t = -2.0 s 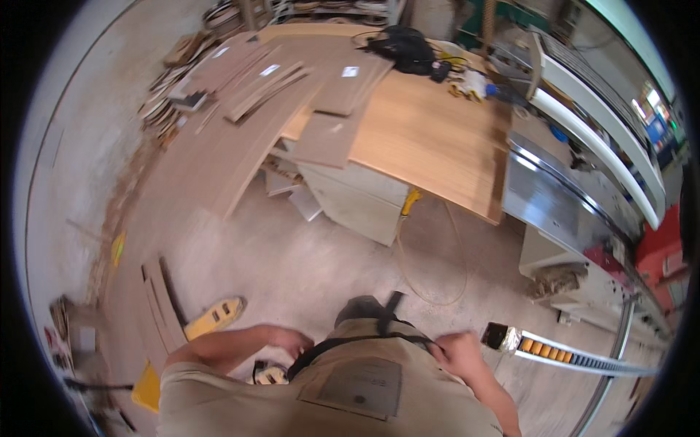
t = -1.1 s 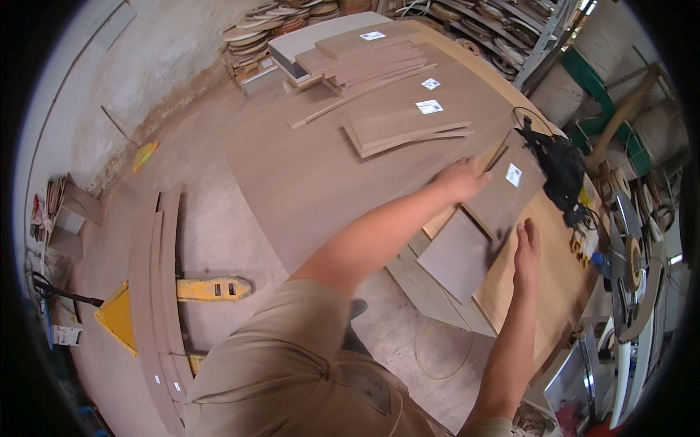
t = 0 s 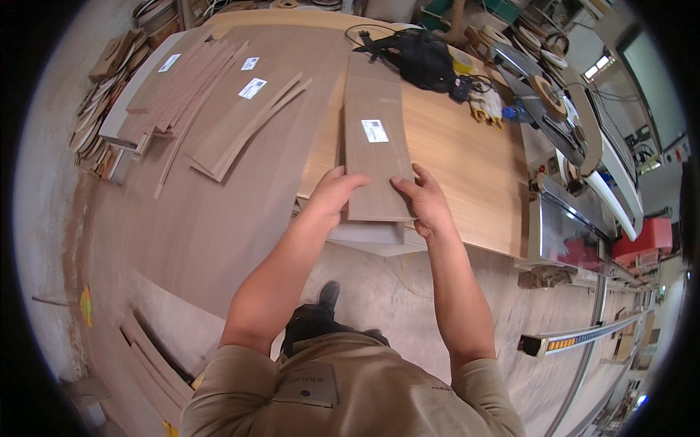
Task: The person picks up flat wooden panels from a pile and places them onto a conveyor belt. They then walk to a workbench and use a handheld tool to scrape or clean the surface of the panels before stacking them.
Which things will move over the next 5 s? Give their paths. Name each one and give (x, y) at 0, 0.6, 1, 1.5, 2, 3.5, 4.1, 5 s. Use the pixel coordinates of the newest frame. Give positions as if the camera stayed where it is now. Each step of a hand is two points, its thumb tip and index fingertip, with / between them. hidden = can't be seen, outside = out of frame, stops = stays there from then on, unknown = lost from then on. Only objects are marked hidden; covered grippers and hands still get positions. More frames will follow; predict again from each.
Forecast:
brown wooden panel with white label: (376, 147) (507, 283) (554, 338) (583, 305) (591, 271) (587, 263) (595, 267) (607, 269)
brown wooden panel with white label: hidden (478, 291) (546, 326) (563, 281) (572, 265) (578, 263) (586, 266) (606, 275)
left hand: (367, 178)/(364, 171) (481, 287)/(478, 281) (541, 335)/(538, 330) (560, 280)/(555, 279) (574, 265)/(564, 266) (579, 269)/(569, 269) (587, 271)/(578, 271) (607, 269)/(599, 273)
right hand: (395, 179)/(408, 164) (504, 325)/(505, 302) (551, 359)/(547, 354) (587, 316)/(584, 312) (594, 285)/(590, 275) (595, 275)/(584, 272) (601, 276)/(594, 275) (613, 273)/(610, 271)

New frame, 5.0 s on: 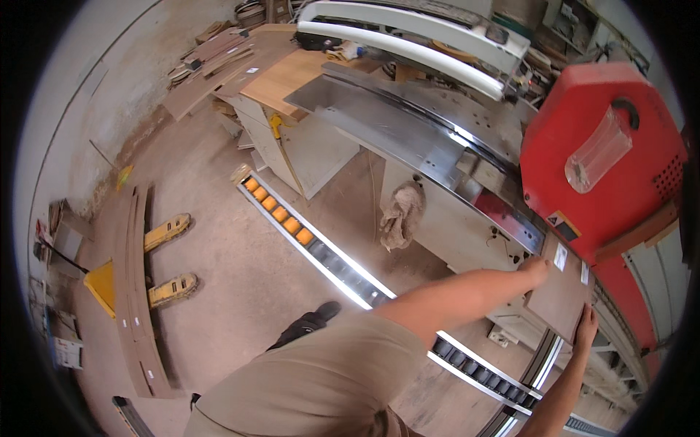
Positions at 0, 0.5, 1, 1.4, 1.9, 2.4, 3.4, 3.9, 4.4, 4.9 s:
brown wooden panel with white label: (577, 297) (585, 323) hidden hidden hidden hidden hidden hidden hidden hidden
brown wooden panel with white label: (555, 282) (570, 311) hidden hidden hidden hidden hidden hidden hidden hidden
brown wooden panel with white label: (226, 56) (226, 56) (226, 56) (226, 56) (227, 61) (224, 60) (205, 158) (295, 232) (413, 213) (447, 193)
brown wooden panel with white label: hidden hidden hidden hidden hidden (223, 66) (254, 123) (318, 139) (362, 165) (378, 166)
left hand: (554, 265)/(539, 275) (301, 173)/(317, 182) (169, 117)/(175, 123) (205, 63)/(204, 64) (227, 60)/(227, 65) (219, 63)/(225, 63) (242, 107)/(257, 118) (304, 120)/(321, 128) (348, 140)/(359, 146) (365, 155)/(368, 162)
right hand: (589, 306)/(587, 307) (537, 301)/(548, 288) (221, 111)/(226, 108) (220, 69)/(226, 73) (223, 62)/(232, 65) (221, 65)/(231, 65) (201, 173)/(227, 170) (298, 254)/(327, 268) (431, 223)/(424, 227) (458, 216)/(457, 212)

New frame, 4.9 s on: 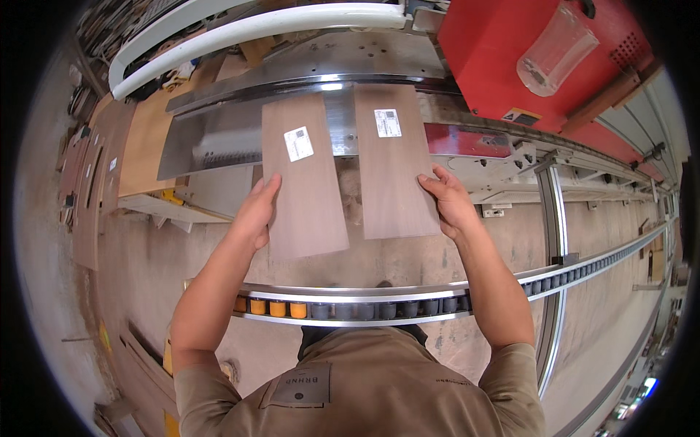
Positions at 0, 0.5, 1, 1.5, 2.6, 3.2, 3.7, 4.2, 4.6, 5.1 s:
brown wooden panel with white label: (395, 158) (386, 148) (379, 147) (379, 148) (500, 168) (556, 162) hidden hidden hidden hidden
brown wooden panel with white label: (303, 175) (313, 154) (313, 154) (314, 156) (446, 163) (534, 167) hidden hidden hidden hidden
left hand: (283, 176)/(289, 177) (287, 168)/(298, 169) (293, 167)/(304, 170) (293, 167)/(302, 171) (433, 160)/(427, 168) (530, 155)/(521, 167) (267, 253)/(281, 243) (97, 282)/(101, 280) (82, 215)/(81, 218) (95, 174)/(97, 180)
right hand: (420, 173)/(413, 166) (420, 166)/(409, 164) (421, 172)/(412, 167) (417, 178)/(408, 177) (522, 175)/(510, 176) (574, 173)/(573, 171) (475, 199)/(474, 183) (134, 263)/(133, 255) (94, 208)/(99, 204) (94, 181)/(101, 174)

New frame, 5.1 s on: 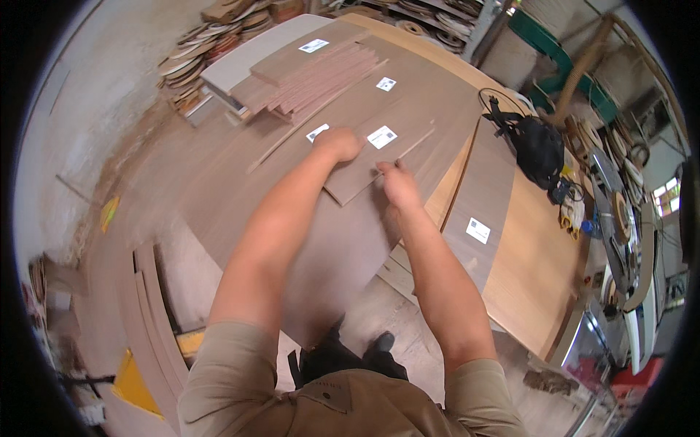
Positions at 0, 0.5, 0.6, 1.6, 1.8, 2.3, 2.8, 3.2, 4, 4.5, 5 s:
brown wooden panel with white label: (372, 153) (388, 158) (403, 183) (560, 436) (569, 419) (590, 396) (591, 392) (594, 392) stops
brown wooden panel with white label: hidden hidden hidden (579, 414) (584, 404) (587, 393) (590, 394) stops
left hand: (368, 140)/(346, 141) (359, 150)/(356, 149) (364, 152)/(382, 165) (579, 396)/(574, 392) (579, 391)/(577, 383) (583, 377)/(576, 373) (580, 384)/(575, 380) (583, 385)/(577, 382) (583, 387)/(574, 385) (585, 389)/(577, 387) (591, 392)/(580, 393)
right hand: (378, 165)/(385, 160) (389, 187)/(428, 162) (408, 231)/(457, 199) outside/(559, 428) (575, 418)/(570, 409) (590, 396)/(590, 389) (589, 394)/(585, 391) (589, 398)/(584, 394) (590, 398)/(585, 395) (591, 399)/(586, 397) (594, 401)/(590, 399)

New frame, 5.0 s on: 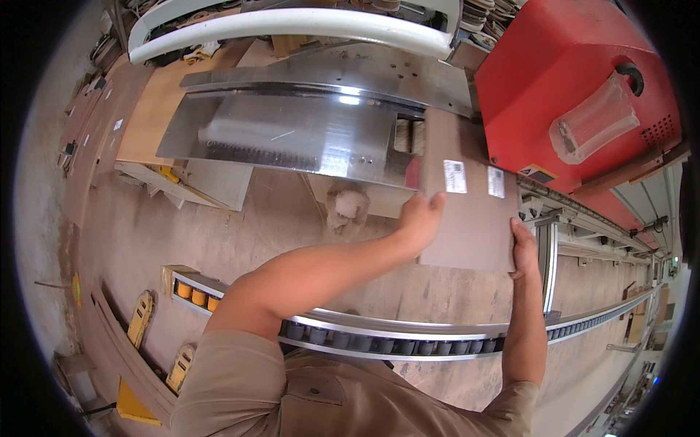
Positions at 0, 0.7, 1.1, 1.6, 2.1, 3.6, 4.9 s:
brown wooden panel with white label: (492, 200) (560, 224) (588, 244) hidden hidden hidden hidden
brown wooden panel with white label: (451, 194) (538, 219) (573, 238) hidden hidden hidden hidden
narrow brown labelled panel: hidden hidden hidden hidden hidden (79, 114) (107, 111)
stack of narrow brown panels: hidden hidden hidden hidden hidden (63, 140) (88, 137)
left hand: (446, 194)/(429, 208) (528, 198)/(513, 201) (486, 279)/(476, 255) (149, 176)/(163, 174) (140, 134)/(147, 131) (75, 118)/(82, 120) (94, 126)/(102, 120)
right hand: (516, 219)/(503, 219) (570, 218)/(565, 223) (550, 289)/(560, 278) (462, 314)/(465, 310) (449, 333)/(453, 334) (78, 110)/(84, 111) (115, 110)/(115, 113)

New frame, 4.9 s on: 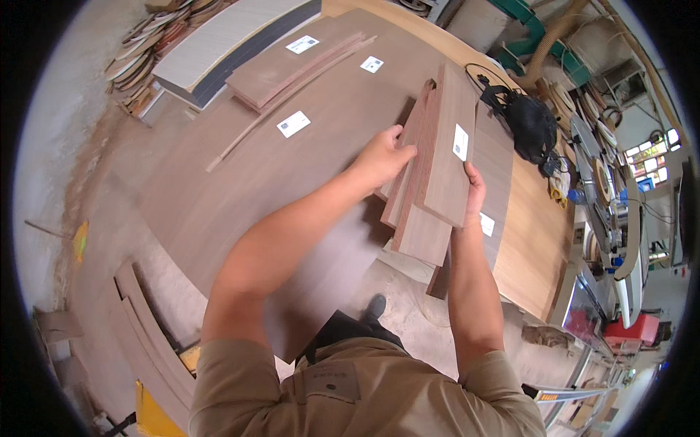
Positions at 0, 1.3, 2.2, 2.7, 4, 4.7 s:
narrow brown labelled panel: (452, 147) (495, 193) (565, 349) (567, 403) (585, 342) (584, 338)
narrow brown labelled panel: (430, 191) (468, 237) (537, 322) (566, 370) (578, 338) (577, 332)
stack of narrow brown panels: (410, 175) (494, 269) stops
left hand: (416, 150)/(401, 131) (482, 183)/(465, 173) (544, 324)/(534, 317) (573, 366)/(570, 362) (577, 343)/(573, 336) (576, 341)/(567, 339)
right hand: (467, 162)/(447, 154) (502, 203)/(509, 185) (561, 359)/(564, 343) (565, 415)/(562, 407) (584, 352)/(582, 349) (584, 349)/(577, 346)

